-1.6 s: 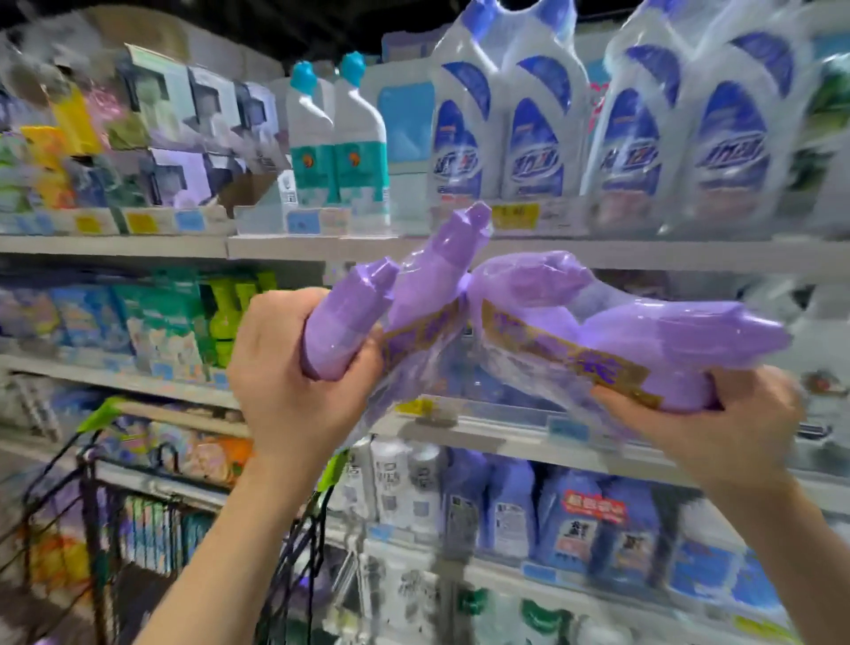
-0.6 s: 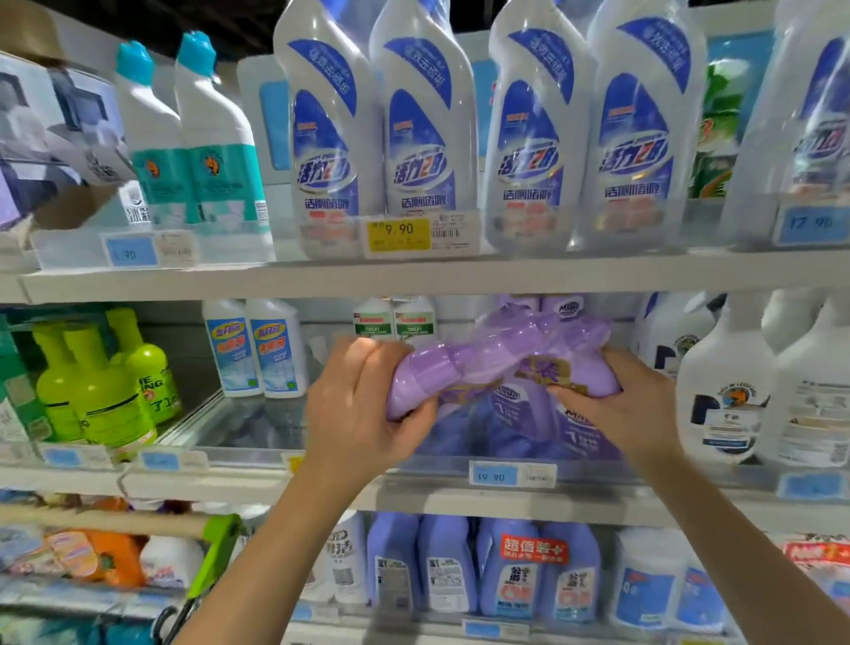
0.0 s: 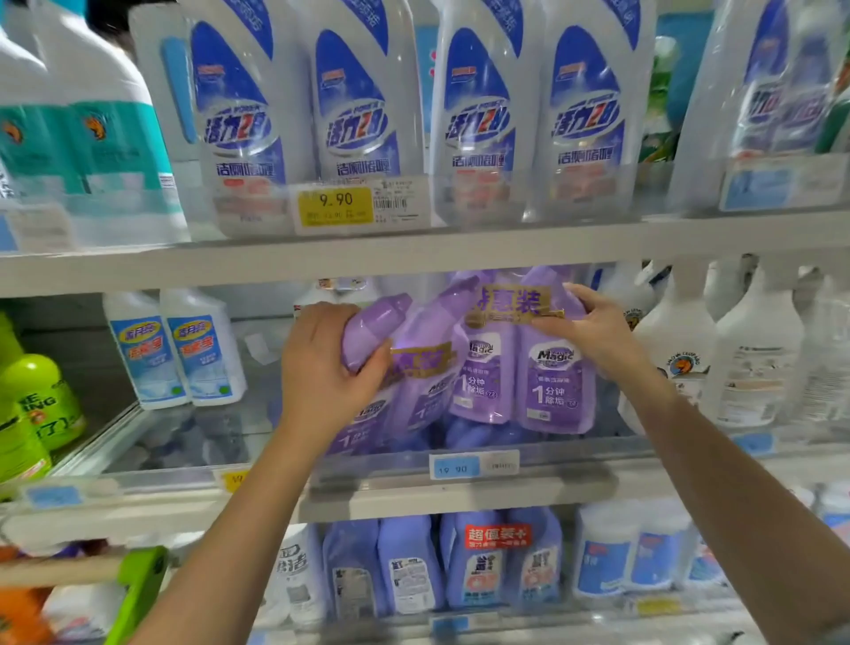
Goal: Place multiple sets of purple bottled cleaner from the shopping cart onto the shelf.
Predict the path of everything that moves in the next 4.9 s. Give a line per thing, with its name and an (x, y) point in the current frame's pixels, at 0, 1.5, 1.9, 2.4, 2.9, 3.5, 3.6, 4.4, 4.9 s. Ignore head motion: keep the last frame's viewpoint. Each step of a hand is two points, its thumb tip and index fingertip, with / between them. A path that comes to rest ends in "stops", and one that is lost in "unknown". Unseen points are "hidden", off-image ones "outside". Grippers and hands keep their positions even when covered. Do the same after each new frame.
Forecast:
purple cleaner twin pack: (396, 376) (378, 365) (444, 360) (485, 354) (500, 354) (504, 343) (502, 337) (502, 314) (501, 303)
purple cleaner twin pack: (525, 348) (515, 340) (532, 339) (545, 328) hidden hidden hidden hidden hidden
left hand: (379, 339)/(364, 320) (346, 398)/(341, 368) (414, 383)/(406, 355) (459, 375)/(442, 350) (480, 400)/(448, 350) (483, 394)/(450, 354) (482, 388)/(449, 347) (477, 381)/(450, 339) (483, 369)/(452, 330)
right hand: (530, 325)/(539, 295) (546, 369)/(572, 340) (540, 361)/(566, 338) (517, 389)/(557, 331) (531, 407)/(552, 348) (532, 394)/(551, 341) (530, 387)/(550, 336) (526, 369)/(553, 326) (522, 357)/(551, 322)

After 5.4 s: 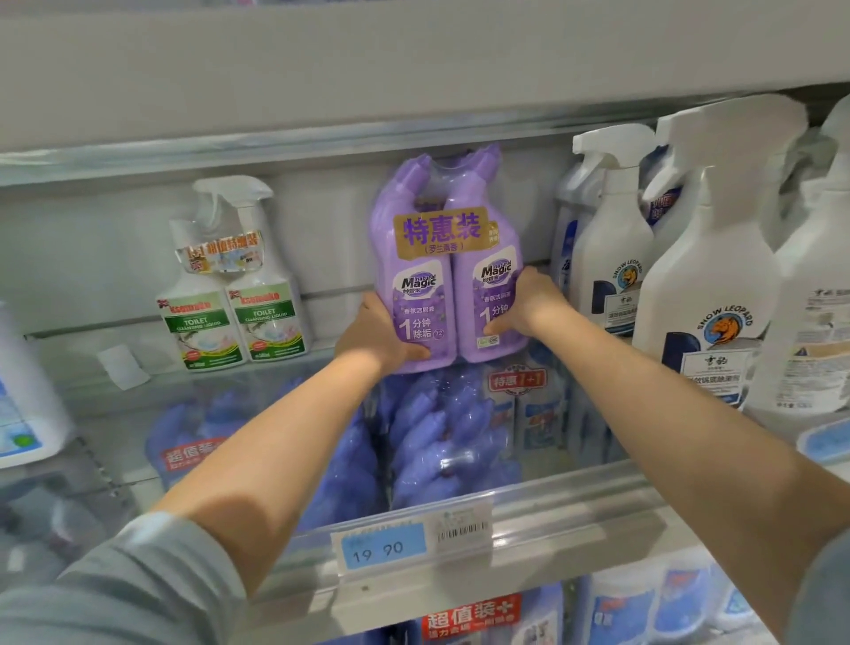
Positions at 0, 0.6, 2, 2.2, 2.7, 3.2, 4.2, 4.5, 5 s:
left hand: (430, 353)/(384, 307) (425, 337)/(400, 330) unknown
right hand: (483, 331)/(511, 292) (472, 341)/(494, 324) unknown

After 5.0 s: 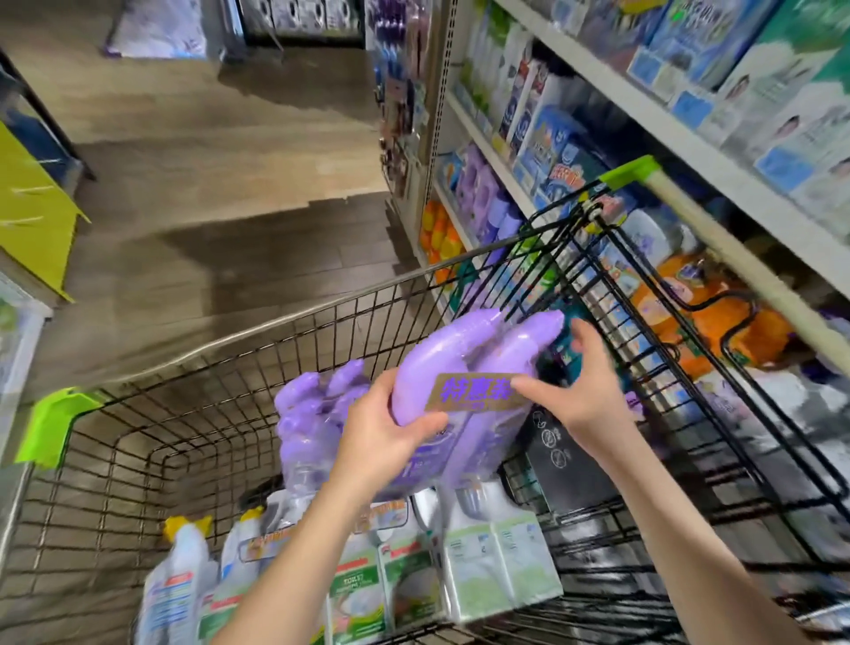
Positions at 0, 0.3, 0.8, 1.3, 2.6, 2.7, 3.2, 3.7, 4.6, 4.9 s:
purple cleaner twin pack: (471, 406) (438, 440) (467, 454) (465, 461) (460, 460) (468, 460) (622, 511) outside hidden hidden
purple cleaner twin pack: (321, 390) (321, 390) (321, 390) (332, 399) (309, 377) (319, 379) (418, 489) hidden hidden hidden
left hand: (448, 413)/(423, 382) (407, 445)/(393, 410) (291, 393)/(296, 392) (305, 403)/(299, 396) (280, 361)/(267, 339) (281, 363)/(270, 337) (378, 439)/(361, 361) unknown
right hand: (508, 384)/(542, 333) (469, 444)/(463, 417) (459, 442)/(503, 442) (451, 452)/(486, 452) (454, 462)/(485, 452) (473, 463)/(506, 454) (705, 570)/(807, 618) unknown

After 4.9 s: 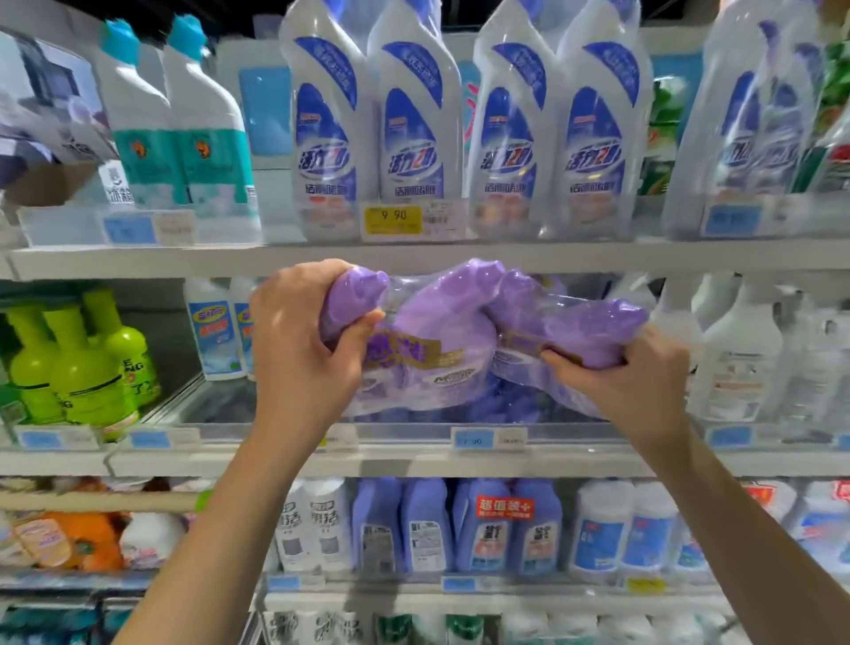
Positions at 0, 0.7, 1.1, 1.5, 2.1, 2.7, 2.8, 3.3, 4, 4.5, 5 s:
purple cleaner twin pack: (558, 346) (551, 345) (558, 345) (555, 344) (548, 345) (550, 336) (542, 333) (547, 336) hidden hidden hidden
purple cleaner twin pack: (412, 346) (471, 341) (482, 349) (473, 350) (465, 348) (475, 345) (478, 344) (487, 344) (522, 344) (525, 337) (526, 331)
left hand: (373, 307)/(356, 268) (440, 312)/(430, 288) (458, 307)/(446, 282) (445, 302)/(428, 280) (445, 385)/(422, 351) (440, 390)/(427, 357) (443, 388)/(428, 357) (457, 385)/(437, 354) (493, 389)/(467, 353) (502, 378)/(476, 348) (510, 368)/(480, 341)
right hand: (550, 341)/(589, 342) (521, 324)/(546, 316) (531, 314)/(550, 292) (539, 301)/(557, 295) (551, 366)/(580, 352) (551, 373)/(569, 350) (547, 371)/(565, 348) (551, 354)/(558, 343) (541, 392)/(561, 345) (546, 383)/(561, 339) (548, 373)/(570, 343)

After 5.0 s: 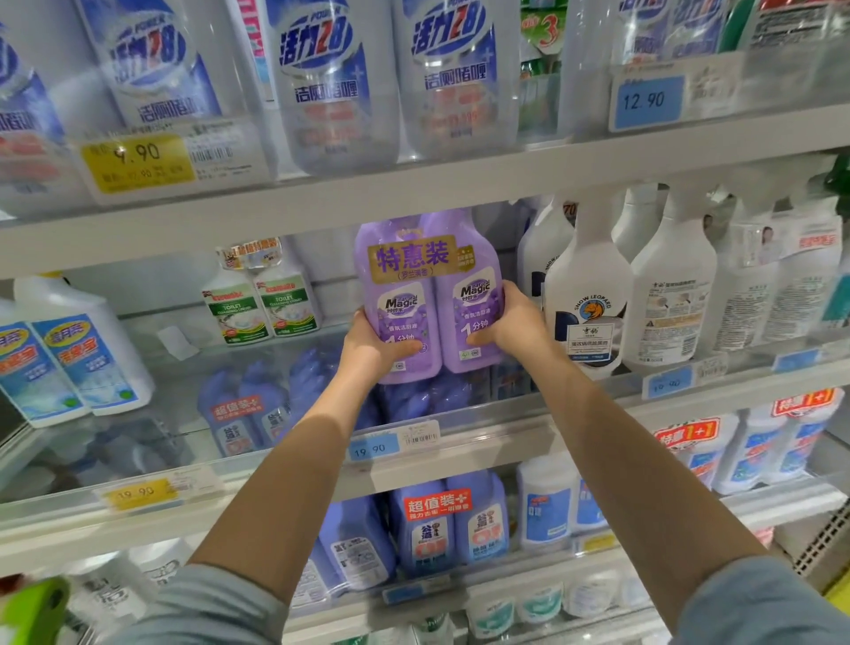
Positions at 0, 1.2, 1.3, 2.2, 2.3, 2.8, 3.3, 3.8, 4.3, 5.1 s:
purple cleaner twin pack: (430, 295) (410, 287) stops
left hand: (420, 344)/(382, 315) (316, 379)/(324, 377) (262, 404)/(273, 399) unknown
right hand: (465, 341)/(487, 300) (371, 371)/(379, 362) (320, 397)/(327, 390) outside outside outside outside outside outside outside

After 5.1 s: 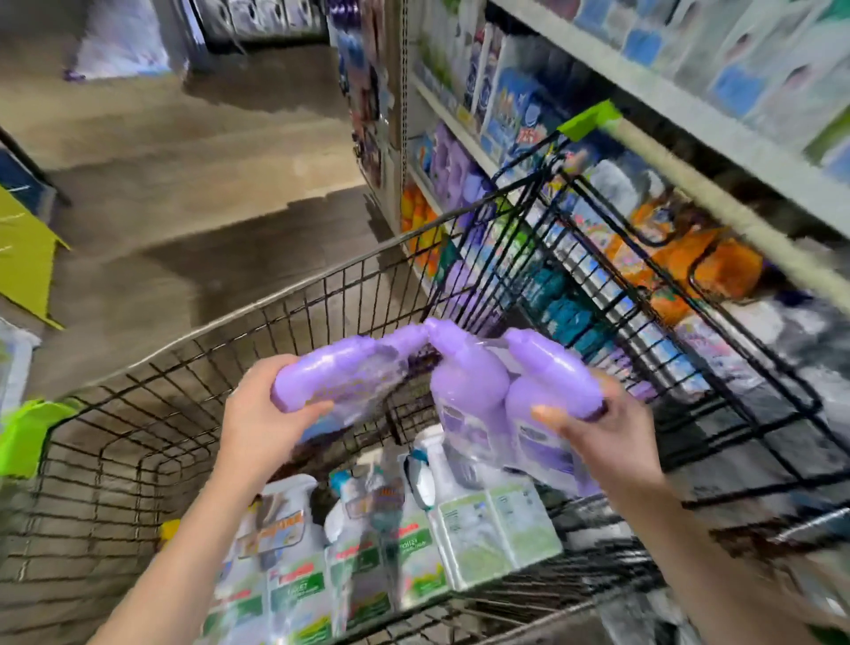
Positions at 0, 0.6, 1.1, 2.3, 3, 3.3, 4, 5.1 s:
left hand: (328, 403)/(303, 364) (570, 386)/(510, 284) unknown
right hand: (530, 411)/(542, 388) outside unknown

